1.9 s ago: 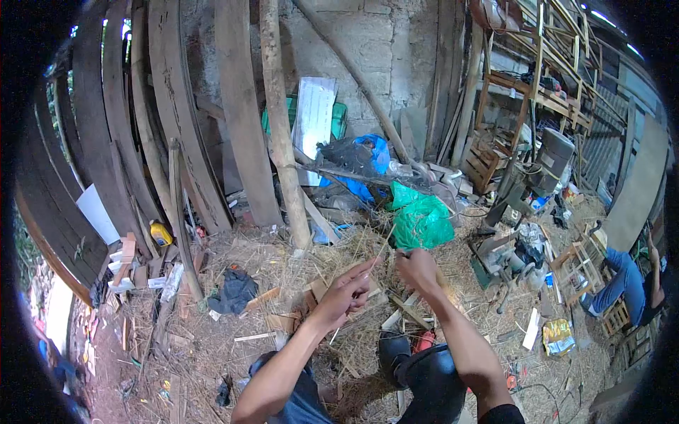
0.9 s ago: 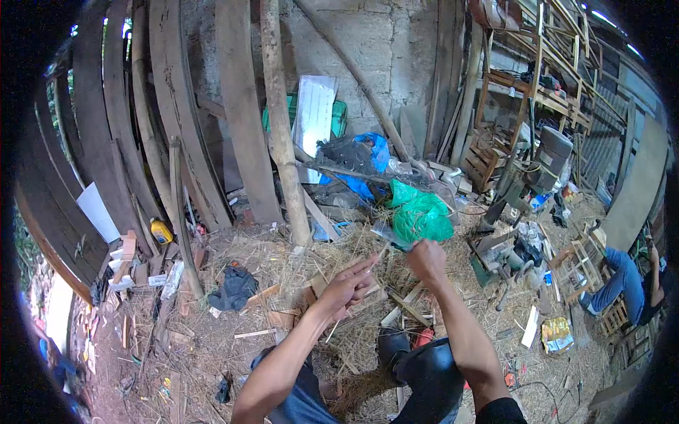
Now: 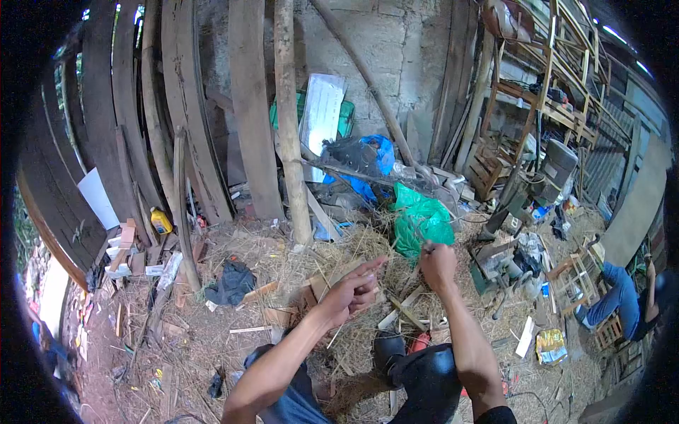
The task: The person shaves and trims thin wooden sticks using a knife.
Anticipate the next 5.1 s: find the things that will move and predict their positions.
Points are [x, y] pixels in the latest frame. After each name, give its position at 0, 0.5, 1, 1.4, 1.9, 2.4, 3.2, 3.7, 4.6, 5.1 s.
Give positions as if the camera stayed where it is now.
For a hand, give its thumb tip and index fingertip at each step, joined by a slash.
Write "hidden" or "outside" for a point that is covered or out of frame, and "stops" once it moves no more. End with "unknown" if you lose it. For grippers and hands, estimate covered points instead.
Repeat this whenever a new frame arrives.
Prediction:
knife with a dark handle: [426, 247] [421, 245] [404, 253] [422, 239] [385, 265] [387, 256] [413, 252] [401, 260] [449, 255] [386, 273]
thin wooden stick: [364, 286] [364, 289] [364, 286] [355, 277] [357, 270] [352, 271] [354, 264] [358, 268] [344, 269] [368, 257]
left hand: [374, 278]/[385, 262] [374, 278]/[384, 262] [370, 273]/[380, 257] [366, 269]/[373, 259] [360, 267]/[365, 269] [357, 265]/[356, 264] [355, 267]/[355, 267] [360, 275]/[360, 274] [339, 278]/[342, 281] [360, 267]/[358, 266]
right hand: [427, 240]/[430, 253] [422, 241]/[425, 254] [406, 245]/[412, 254] [409, 240]/[410, 248] [378, 261]/[383, 263] [378, 258]/[387, 261] [409, 241]/[404, 238] [397, 244]/[391, 239] [448, 236]/[443, 233] [375, 254]/[371, 260]

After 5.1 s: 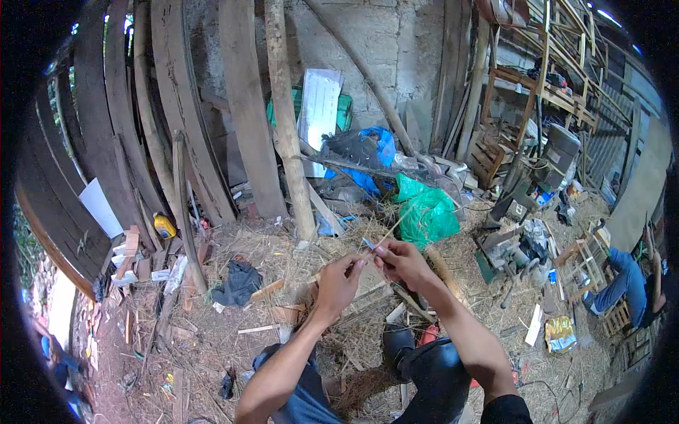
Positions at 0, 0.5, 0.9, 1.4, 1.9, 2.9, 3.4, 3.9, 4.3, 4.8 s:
knife with a dark handle: [390, 267] [431, 260] [421, 266] [415, 265] [396, 273] [410, 268] [396, 282] [427, 258] [411, 272] [417, 267]
thin wooden stick: [371, 251] [373, 260] [374, 259] [373, 264] [370, 254] [376, 260] [376, 259] [364, 265] [359, 254] [362, 262]
left hand: [364, 262]/[362, 261] [359, 273]/[358, 269] [366, 267]/[363, 267] [365, 270]/[362, 267] [363, 262]/[360, 261] [365, 270]/[363, 269] [369, 271]/[367, 268] [358, 275]/[356, 270] [353, 264]/[351, 264] [358, 270]/[356, 269]
right hand: [379, 248]/[375, 254] [420, 229]/[413, 233] [410, 233]/[405, 239] [401, 240]/[401, 253] [386, 246]/[379, 244] [397, 239]/[396, 250] [383, 255]/[384, 267] [420, 228]/[416, 237] [401, 239]/[394, 236] [411, 236]/[403, 238]

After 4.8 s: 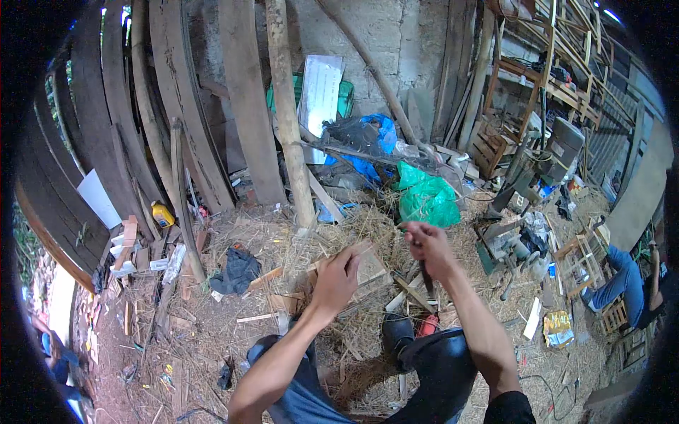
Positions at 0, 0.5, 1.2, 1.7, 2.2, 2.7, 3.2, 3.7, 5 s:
knife with a dark handle: [420, 257] [428, 254] [409, 256] [416, 256] [431, 251] [418, 249] [392, 262] [404, 261] [379, 251]
thin wooden stick: [364, 250] [367, 252] [375, 254] [376, 256] [366, 253] [356, 243] [370, 244] [374, 250] [340, 228]
left hand: [360, 258]/[357, 257] [360, 258]/[354, 259] [368, 260]/[365, 261] [371, 263]/[367, 264] [355, 262]/[350, 262] [352, 251]/[356, 253] [360, 253]/[363, 257] [366, 262]/[365, 262] [345, 233]/[346, 230]
right hand: [414, 224]/[406, 226] [419, 220]/[412, 227] [397, 230]/[398, 243] [402, 231]/[403, 243] [423, 220]/[418, 225] [411, 220]/[403, 225] [378, 237]/[376, 245] [387, 240]/[389, 249] [358, 251]/[360, 253]

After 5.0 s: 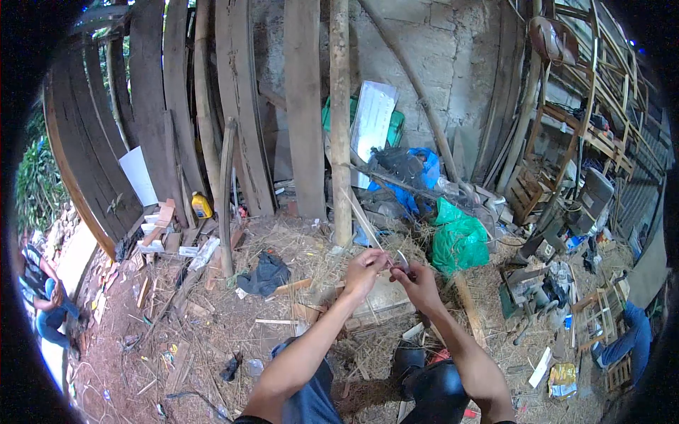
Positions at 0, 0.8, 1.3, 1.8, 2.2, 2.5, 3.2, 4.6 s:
knife with a dark handle: [412, 277] [452, 266] [420, 285] [419, 290] [429, 289] [435, 285] [450, 281] [458, 285]
thin wooden stick: [380, 250] [373, 255] [403, 265] [406, 266] [408, 273] [409, 276] [395, 266] [393, 281]
left hand: [383, 255]/[384, 254] [369, 264]/[371, 259] [394, 274]/[394, 270] [397, 276]/[400, 272] [400, 283]/[404, 277] [398, 286]/[404, 278] [387, 275]/[388, 273] [389, 287]/[392, 290]
right hand: [393, 274]/[393, 276] [446, 252]/[447, 239] [412, 263]/[408, 271] [412, 264]/[408, 268] [420, 265]/[418, 276] [426, 263]/[425, 273] [449, 255]/[445, 250] [460, 255]/[454, 254]

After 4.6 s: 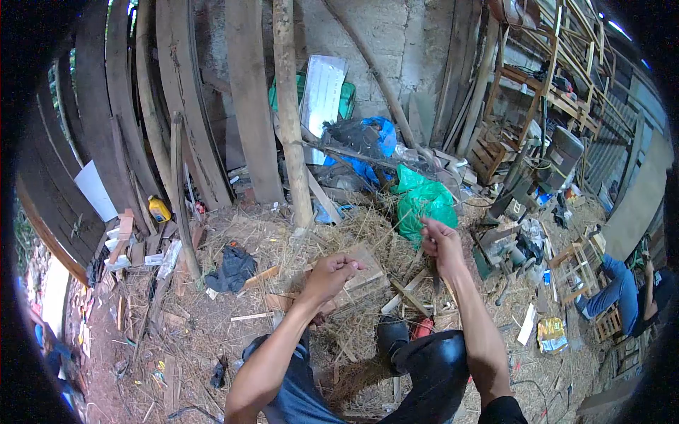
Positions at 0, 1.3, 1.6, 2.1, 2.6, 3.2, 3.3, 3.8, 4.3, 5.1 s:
knife with a dark handle: [432, 254] [393, 263] [429, 257] [392, 263] [407, 259] [399, 265] [404, 260] [409, 259] [404, 255] [423, 254]
left hand: [357, 267]/[361, 270] [365, 263]/[364, 259] [364, 267]/[362, 266] [367, 261]/[364, 259] [369, 263]/[367, 261] [370, 262]/[368, 258] [367, 268]/[369, 261] [377, 266]/[374, 260] [370, 270]/[369, 262] [362, 261]/[360, 260]
right hand: [430, 223]/[422, 222] [386, 236]/[384, 247] [426, 218]/[422, 225] [384, 239]/[378, 240] [395, 234]/[393, 241] [389, 236]/[387, 246] [394, 235]/[392, 245] [396, 230]/[396, 240] [392, 237]/[395, 249] [421, 222]/[414, 222]

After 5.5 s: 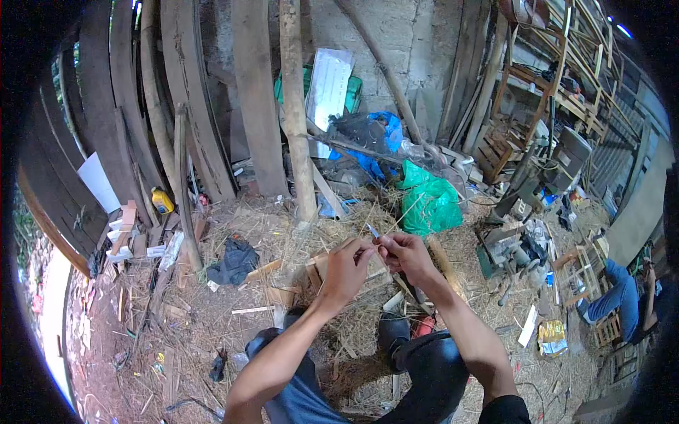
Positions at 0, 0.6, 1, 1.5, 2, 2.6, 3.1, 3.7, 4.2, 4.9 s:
knife with a dark handle: [394, 262] [440, 256] [414, 249] [397, 260] [399, 259] [430, 252] [440, 255] [407, 260] [383, 269] [418, 264]
thin wooden stick: [375, 243] [362, 244] [353, 238] [368, 245] [370, 252] [370, 257] [358, 244] [362, 249] [362, 242] [377, 255]
left hand: [373, 248]/[369, 248] [353, 255]/[350, 252] [350, 243]/[348, 239] [364, 250]/[361, 248] [367, 255]/[364, 255] [365, 263]/[361, 261] [356, 253]/[352, 251] [363, 255]/[359, 252] [360, 245]/[357, 244] [371, 260]/[373, 260]
right hand: [384, 237]/[377, 245] [436, 221]/[429, 224] [402, 239]/[399, 242] [387, 234]/[384, 233] [389, 236]/[386, 243] [424, 219]/[419, 224] [437, 217]/[431, 225] [392, 230]/[391, 236] [371, 241]/[362, 245] [405, 230]/[404, 242]

